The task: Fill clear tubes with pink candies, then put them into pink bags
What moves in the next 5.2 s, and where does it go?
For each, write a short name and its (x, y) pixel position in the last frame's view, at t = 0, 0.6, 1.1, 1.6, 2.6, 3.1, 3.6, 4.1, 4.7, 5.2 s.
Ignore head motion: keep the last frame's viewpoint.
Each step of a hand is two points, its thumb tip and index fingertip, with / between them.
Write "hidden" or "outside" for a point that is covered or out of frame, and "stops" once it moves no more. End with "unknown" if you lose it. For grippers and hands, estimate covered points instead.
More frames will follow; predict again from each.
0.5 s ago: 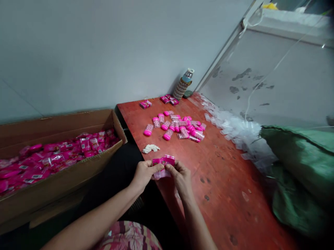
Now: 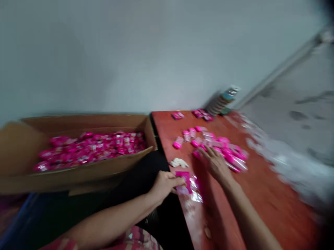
pink plastic bag: (183, 183) (167, 170) (171, 171) (175, 176) (183, 183) (182, 175) (156, 147) hidden hidden hidden
clear candy tube with pink cap: (199, 153) (201, 162) (181, 185) (179, 193) (184, 199) (182, 189) (156, 149) hidden hidden hidden
pink plastic bag: (196, 189) (196, 189) (196, 189) (196, 189) (196, 189) (196, 189) (196, 189) (195, 184) (196, 184) (185, 177)
left hand: (185, 179)/(184, 184) (168, 164)/(170, 167) (171, 165)/(171, 167) (175, 173)/(173, 178) (188, 196)/(184, 203) (187, 185)/(184, 189) (153, 153)/(161, 158) (186, 183)/(187, 185) (194, 192)/(197, 189) (185, 177)/(187, 183)
right hand: (208, 158)/(201, 150) (196, 168)/(201, 168) (178, 192)/(176, 195) (179, 200)/(174, 201) (182, 205)/(177, 207) (185, 197)/(185, 189) (200, 193)/(197, 191) (199, 189)/(195, 189) (198, 191)/(195, 183) (194, 172)/(188, 165)

